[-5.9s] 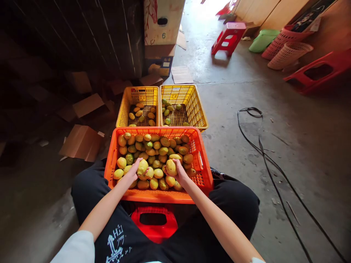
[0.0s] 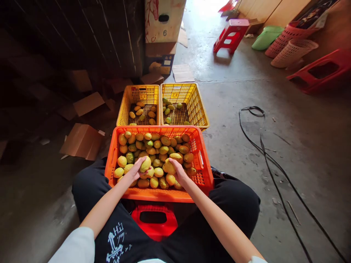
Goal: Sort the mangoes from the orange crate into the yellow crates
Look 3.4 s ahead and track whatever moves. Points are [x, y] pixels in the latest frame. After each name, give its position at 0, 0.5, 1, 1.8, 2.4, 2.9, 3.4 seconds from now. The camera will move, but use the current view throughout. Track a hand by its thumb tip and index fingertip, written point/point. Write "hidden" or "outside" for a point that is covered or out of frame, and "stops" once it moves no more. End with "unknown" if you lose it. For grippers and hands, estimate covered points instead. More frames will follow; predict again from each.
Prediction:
right hand: [168, 159]/[168, 161] [164, 162]/[167, 162] [168, 158]/[167, 161] [161, 163]/[166, 165] [169, 158]/[168, 161] [167, 159]/[168, 161] [164, 162]/[168, 162]

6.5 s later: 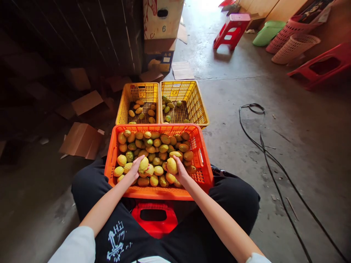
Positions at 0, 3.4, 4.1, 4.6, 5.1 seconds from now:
left hand: [146, 154]/[144, 158] [147, 154]/[147, 157] [144, 152]/[151, 154] [152, 160]/[148, 160] [146, 151]/[145, 154]
right hand: [171, 155]/[172, 159] [164, 159]/[168, 159] [168, 154]/[168, 158] [163, 160]/[166, 160] [169, 156]/[170, 160]

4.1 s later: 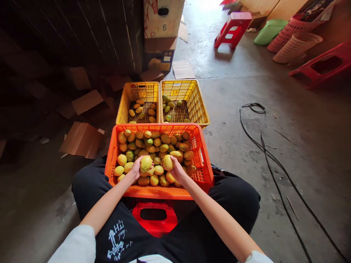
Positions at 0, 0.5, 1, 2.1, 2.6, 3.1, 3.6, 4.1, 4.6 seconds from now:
left hand: [144, 151]/[151, 154] [152, 160]/[148, 159] [146, 150]/[145, 154] [151, 158]/[147, 157] [148, 155]/[149, 157] [143, 155]/[147, 156] [151, 160]/[148, 162] [146, 153]/[149, 157] [145, 152]/[150, 158]
right hand: [168, 153]/[168, 157] [163, 159]/[167, 159] [169, 155]/[170, 159] [167, 157]/[170, 158] unknown

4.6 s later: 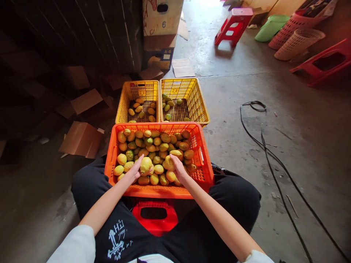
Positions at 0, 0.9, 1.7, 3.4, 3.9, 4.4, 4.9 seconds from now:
right hand: [168, 155]/[168, 156] [166, 157]/[168, 161] [165, 156]/[166, 158] [168, 156]/[168, 159] [168, 155]/[169, 159] [162, 160]/[166, 160] [169, 155]/[169, 158]

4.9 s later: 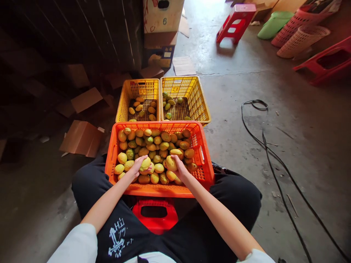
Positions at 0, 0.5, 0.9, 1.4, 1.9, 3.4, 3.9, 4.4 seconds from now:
right hand: [170, 154]/[170, 157] [171, 154]/[171, 157] [170, 153]/[170, 157] [163, 158]/[166, 159] unknown

